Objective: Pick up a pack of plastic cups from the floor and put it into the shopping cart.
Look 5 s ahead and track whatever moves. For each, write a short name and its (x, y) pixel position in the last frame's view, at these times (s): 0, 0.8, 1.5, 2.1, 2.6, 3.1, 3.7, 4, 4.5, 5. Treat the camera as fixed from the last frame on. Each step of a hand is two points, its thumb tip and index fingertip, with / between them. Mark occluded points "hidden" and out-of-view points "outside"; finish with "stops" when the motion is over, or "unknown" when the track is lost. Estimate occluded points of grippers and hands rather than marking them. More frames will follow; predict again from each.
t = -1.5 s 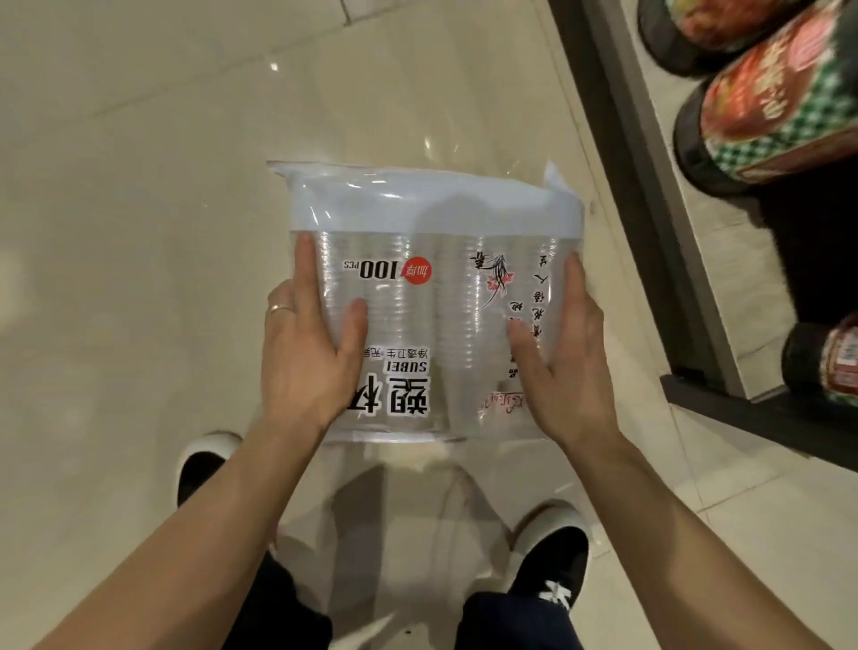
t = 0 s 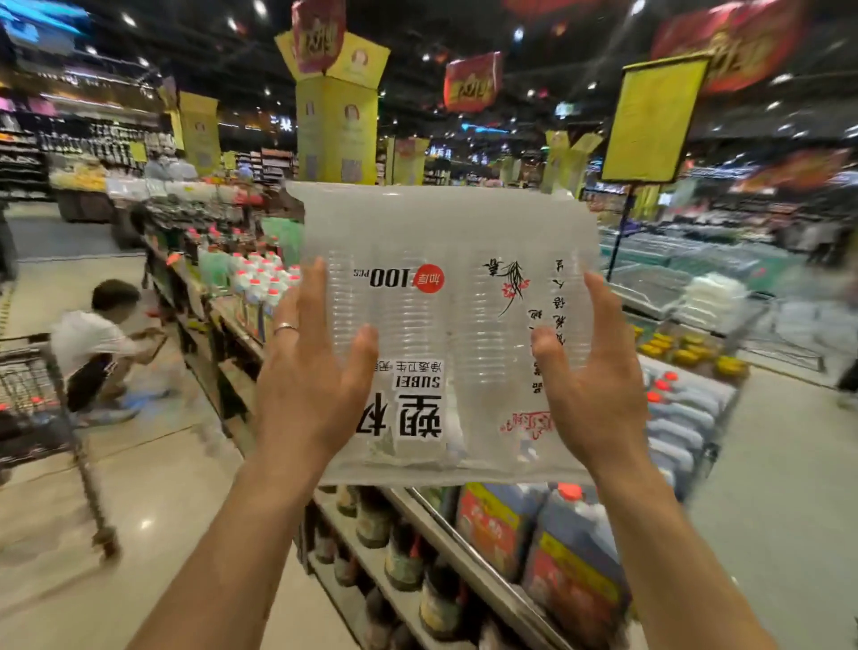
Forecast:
clear pack of plastic cups: (450, 335) outside outside outside outside outside outside outside outside outside
left hand: (368, 324)/(318, 253) outside/(846, 292) outside outside outside outside outside outside outside outside
right hand: (543, 329)/(586, 266) outside unknown

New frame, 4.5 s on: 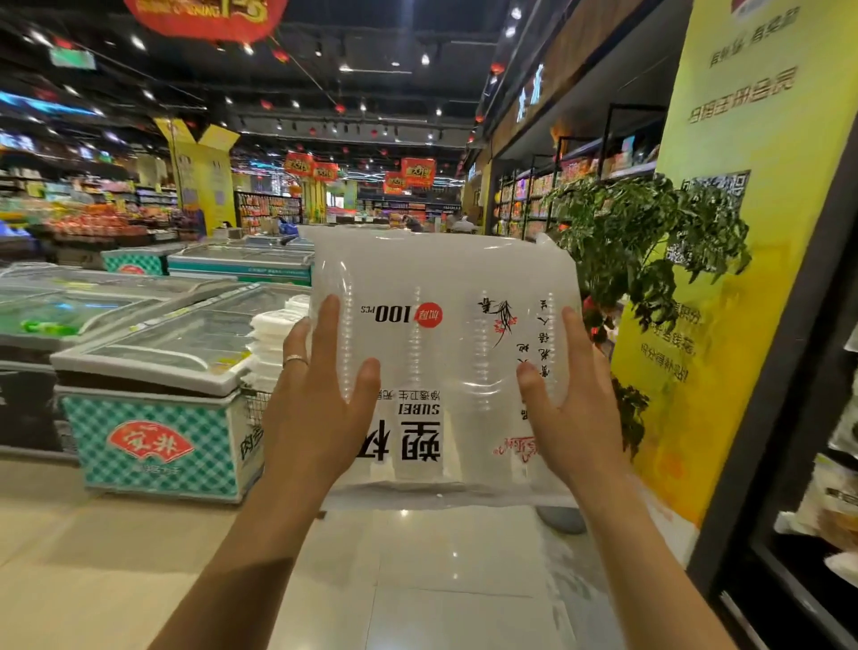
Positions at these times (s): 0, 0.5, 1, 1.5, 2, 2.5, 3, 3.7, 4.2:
clear pack of plastic cups: (444, 367) (439, 312) (443, 282) (421, 268) (390, 258) (381, 258) (359, 265) (300, 288) (294, 302)
left hand: (368, 356)/(328, 293) (400, 303)/(377, 268) (416, 276)/(400, 252) (400, 264)/(387, 246) (370, 254)/(361, 239) (366, 256)/(356, 243) (345, 262)/(336, 252) (292, 284)/(278, 279) (287, 297)/(271, 295)
right hand: (526, 360)/(567, 301) (484, 311)/(507, 280) (473, 281)/(488, 260) (445, 268)/(457, 251) (410, 258)/(419, 245) (397, 258)/(404, 246) (371, 261)/(373, 253) (309, 284)/(306, 278) (300, 298)/(295, 296)

